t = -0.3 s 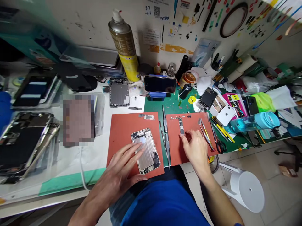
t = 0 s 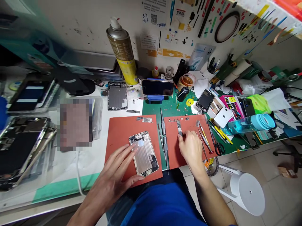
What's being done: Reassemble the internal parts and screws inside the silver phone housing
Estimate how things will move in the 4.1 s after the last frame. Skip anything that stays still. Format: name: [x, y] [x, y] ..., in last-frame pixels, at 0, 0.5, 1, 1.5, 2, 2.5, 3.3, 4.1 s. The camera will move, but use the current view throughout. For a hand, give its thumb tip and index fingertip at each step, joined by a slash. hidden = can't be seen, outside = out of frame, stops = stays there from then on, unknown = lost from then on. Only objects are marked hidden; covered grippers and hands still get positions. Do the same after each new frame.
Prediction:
left hand: [141, 175]/[138, 149] [140, 172]/[135, 148] [138, 165]/[132, 142] [138, 166]/[130, 143] [127, 151]/[129, 139] [130, 144]/[135, 139] [130, 141]/[132, 141] [139, 123]/[141, 122]

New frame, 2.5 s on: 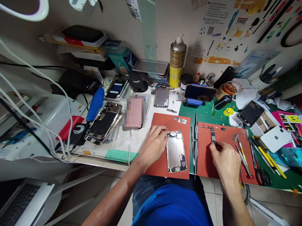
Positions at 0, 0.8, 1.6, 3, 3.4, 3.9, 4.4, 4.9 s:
narrow phone logic board: [213, 137] [213, 137] [212, 137] [206, 146] [182, 141] [187, 141] [186, 141] [182, 141]
left hand: [167, 137]/[171, 134] [167, 135]/[169, 135] [177, 121]/[178, 121] [179, 117]/[182, 117] [163, 139]/[167, 136] [170, 141]/[172, 134] [170, 142]/[171, 136] [170, 146]/[172, 138]
right hand: [214, 144]/[216, 145] [214, 144]/[216, 144] [214, 143]/[215, 143] [210, 156]/[208, 154] [185, 148]/[185, 149] [188, 148]/[190, 148] [187, 148]/[189, 148] [184, 148]/[185, 148]

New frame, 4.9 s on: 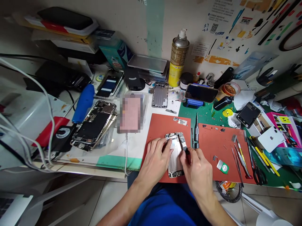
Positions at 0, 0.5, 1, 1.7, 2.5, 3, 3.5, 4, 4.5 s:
narrow phone logic board: [183, 144] [181, 145] [181, 144] [182, 147] [181, 144] [181, 144] [181, 144] [182, 150] [182, 149]
left hand: [170, 150]/[172, 140] [171, 150]/[173, 140] [171, 151]/[173, 139] [172, 150]/[173, 139] [172, 150]/[173, 139] [172, 151]/[173, 139] [172, 151]/[173, 139] [169, 154]/[177, 145] [161, 169]/[164, 160]
right hand: [186, 151]/[186, 151] [184, 152]/[184, 152] [187, 153]/[184, 152] [186, 162]/[182, 160] [182, 150]/[182, 152] [182, 150]/[183, 155] [181, 150]/[182, 154] [199, 158]/[194, 154] [179, 164]/[188, 156]

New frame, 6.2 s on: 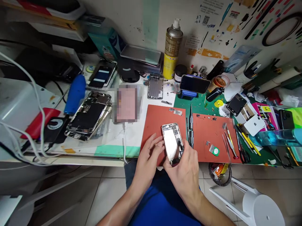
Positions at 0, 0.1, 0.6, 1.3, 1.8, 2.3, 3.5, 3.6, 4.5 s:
silver phone housing: [173, 144] [172, 147] [173, 158] [175, 161] [175, 160] [176, 159] [177, 158] stops
narrow phone logic board: [178, 138] [177, 140] [178, 151] [181, 153] [181, 152] [182, 151] stops
left hand: [160, 141]/[157, 134] [162, 137]/[161, 133] [170, 152]/[168, 147] [172, 157]/[168, 150] [174, 157]/[169, 149] [174, 157]/[170, 150] [174, 155]/[172, 149] [172, 153]/[170, 148] [174, 149]/[174, 147]
right hand: [171, 155]/[183, 140] [173, 159]/[184, 142] [181, 163]/[183, 154] [185, 160]/[184, 155] [186, 159]/[185, 154] stops

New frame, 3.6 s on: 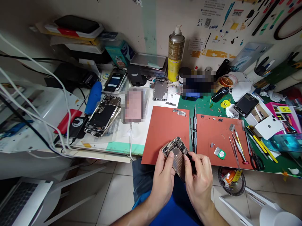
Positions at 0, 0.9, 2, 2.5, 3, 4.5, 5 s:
silver phone housing: [178, 158] [180, 159] [180, 156] [180, 157] [180, 158] [180, 167] [178, 164]
narrow phone logic board: [184, 150] [185, 149] [185, 148] [186, 149] [186, 150] [187, 163] [186, 160]
left hand: [172, 152]/[172, 148] [175, 149]/[176, 147] [175, 148]/[176, 147] [175, 148]/[177, 148] [175, 149]/[176, 148] [187, 157]/[174, 143] [185, 154]/[173, 141]
right hand: [188, 158]/[187, 152] [188, 158]/[189, 152] [188, 157]/[188, 152] [189, 157]/[189, 152] [188, 158]/[190, 151] [188, 163]/[186, 164] [191, 166]/[185, 161]

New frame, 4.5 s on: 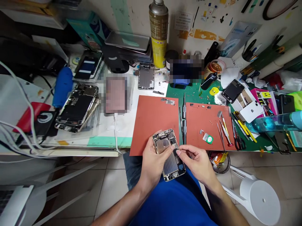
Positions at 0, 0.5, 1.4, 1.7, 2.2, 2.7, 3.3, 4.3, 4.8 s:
silver phone housing: [169, 155] [167, 153] [167, 158] [166, 158] [166, 159] [169, 159] [171, 161] stops
left hand: [175, 145]/[163, 133] [173, 143]/[162, 131] [160, 139]/[163, 140] [160, 136]/[162, 136] [156, 137]/[161, 135] [163, 142]/[165, 135] [167, 147]/[171, 139] [168, 146]/[171, 139] [167, 144]/[170, 138]
right hand: [177, 151]/[175, 152] [179, 153]/[174, 149] [175, 155]/[173, 157] [174, 156]/[172, 158] [174, 156]/[172, 158] [173, 152]/[175, 146] [169, 144]/[173, 135] stops

